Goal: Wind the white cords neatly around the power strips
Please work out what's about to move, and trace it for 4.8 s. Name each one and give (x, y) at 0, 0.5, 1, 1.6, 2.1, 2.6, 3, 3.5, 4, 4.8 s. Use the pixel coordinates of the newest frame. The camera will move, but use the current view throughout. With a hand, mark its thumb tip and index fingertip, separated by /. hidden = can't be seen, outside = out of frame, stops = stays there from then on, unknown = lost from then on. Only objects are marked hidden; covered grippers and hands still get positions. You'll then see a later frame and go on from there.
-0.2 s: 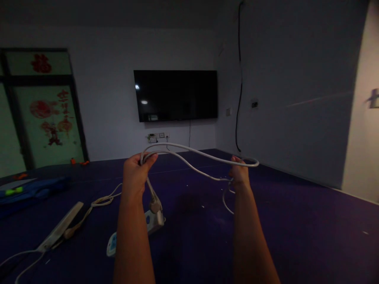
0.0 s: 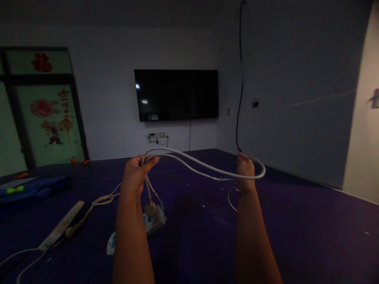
white power strip with blue sockets and cord: (148, 223) (147, 223) (143, 231) (134, 228) (99, 251) (106, 242) (106, 242) (106, 243) (89, 259) (97, 250)
left hand: (161, 159)/(155, 160) (164, 164)/(154, 171) (144, 158)/(136, 163) (107, 150)/(101, 171) (107, 150)/(104, 169) (112, 151)/(109, 168) (110, 151)/(107, 168) (111, 150)/(107, 168) (102, 154)/(93, 172) (111, 155)/(102, 169)
right hand: (240, 159)/(238, 154) (241, 165)/(240, 156) (227, 158)/(225, 157) (220, 163)/(229, 162) (210, 175)/(211, 169) (192, 186)/(194, 193) (178, 200)/(185, 211) (181, 190)/(183, 197) (224, 171)/(220, 172) (239, 168)/(234, 166)

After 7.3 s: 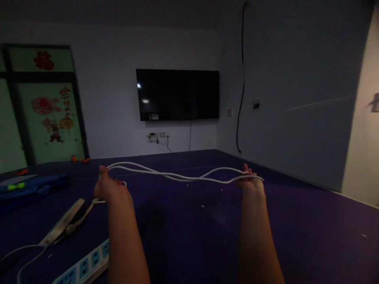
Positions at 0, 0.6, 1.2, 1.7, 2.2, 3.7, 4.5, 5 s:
white power strip with blue sockets and cord: (92, 261) (93, 258) (92, 258) (89, 260) (91, 257) (98, 253) (103, 255) (163, 224)
left hand: (104, 165)/(103, 180) (107, 163)/(107, 175) (105, 161)/(103, 174) (100, 165)/(99, 179) (98, 170)/(93, 183) (104, 158)/(106, 171) (149, 152)/(144, 165) (149, 151)/(153, 154)
right hand: (256, 174)/(256, 170) (288, 171)/(290, 164) (239, 171)/(243, 159) (250, 172)/(245, 176) (258, 174)/(262, 176) (172, 213)/(170, 209) (219, 150)/(218, 155) (209, 153)/(216, 151)

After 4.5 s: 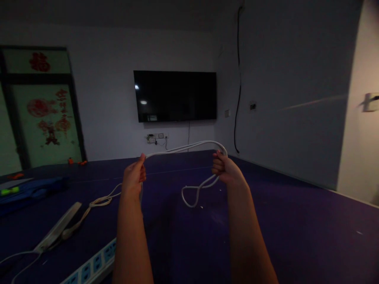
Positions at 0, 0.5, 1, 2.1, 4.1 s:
white power strip with blue sockets and cord: (99, 260) (161, 226) (168, 220) (171, 230) (182, 225)
left hand: (146, 153)/(142, 167) (147, 153)/(151, 156) (148, 151)/(150, 153) (182, 173)/(181, 158) (207, 163)/(206, 165)
right hand: (216, 151)/(216, 156) (206, 154)/(213, 152) (191, 149)/(181, 154) (201, 152)/(189, 161) (204, 152)/(196, 161)

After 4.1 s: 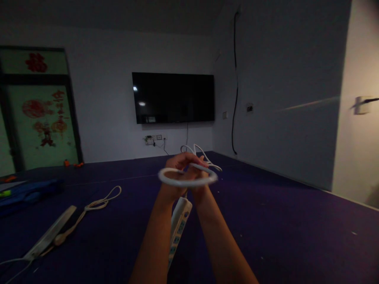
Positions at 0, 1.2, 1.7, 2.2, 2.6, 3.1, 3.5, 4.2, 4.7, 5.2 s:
white power strip with blue sockets and cord: (178, 229) (177, 228) (176, 229) (177, 230) (177, 234) (177, 241) (175, 241) stops
left hand: (204, 165)/(202, 167) (128, 155)/(134, 158) (169, 169)/(172, 176) (176, 173)/(175, 169) (169, 162)/(172, 167) (171, 174)/(177, 169) (169, 174)/(175, 169) (170, 166)/(172, 179) (165, 174)/(169, 185) (157, 167)/(151, 176)
right hand: (201, 153)/(194, 162) (180, 155)/(176, 169) (176, 158)/(173, 174) (175, 159)/(177, 175) (169, 167)/(174, 184) (177, 166)/(174, 180) (172, 174)/(172, 175) (176, 175)/(174, 177) (180, 170)/(176, 171) (181, 173)/(179, 175)

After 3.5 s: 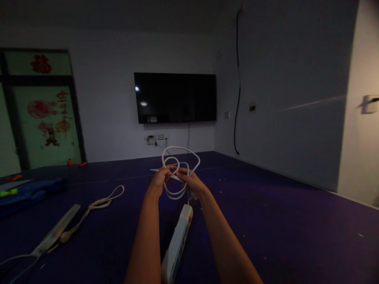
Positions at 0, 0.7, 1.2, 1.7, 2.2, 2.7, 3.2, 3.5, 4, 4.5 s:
left hand: (171, 174)/(177, 169) (172, 165)/(174, 179) (167, 173)/(171, 185) (160, 167)/(153, 175) (167, 165)/(166, 171) (139, 154)/(140, 159) (95, 157)/(100, 163) (82, 150)/(87, 161) (25, 162)/(47, 171) unknown
right hand: (175, 174)/(175, 175) (178, 175)/(177, 177) (182, 170)/(179, 171) (183, 173)/(181, 175) (179, 180)/(178, 183) (183, 171)/(177, 190) (185, 176)/(185, 196) (182, 181)/(185, 197) (182, 182)/(184, 198) (184, 179)/(184, 196)

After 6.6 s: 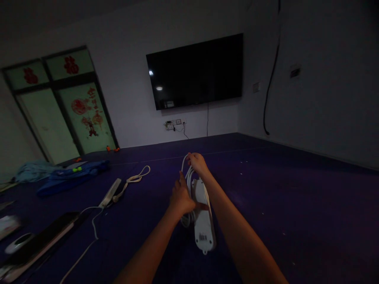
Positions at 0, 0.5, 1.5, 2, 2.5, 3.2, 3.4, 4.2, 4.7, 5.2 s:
white power strip with blue sockets and cord: (203, 217) (209, 221) (148, 185) (144, 190) (140, 194) stops
left hand: (210, 211)/(181, 173) (214, 217)/(191, 183) (157, 178)/(148, 178) unknown
right hand: (188, 154)/(186, 161) (185, 157)/(183, 164) (193, 148)/(191, 154) (192, 151)/(191, 157) (194, 151)/(193, 158) (195, 138)/(185, 130) (197, 141)/(187, 127) (172, 163)/(160, 138) (182, 149)/(163, 160) (185, 153)/(168, 172)

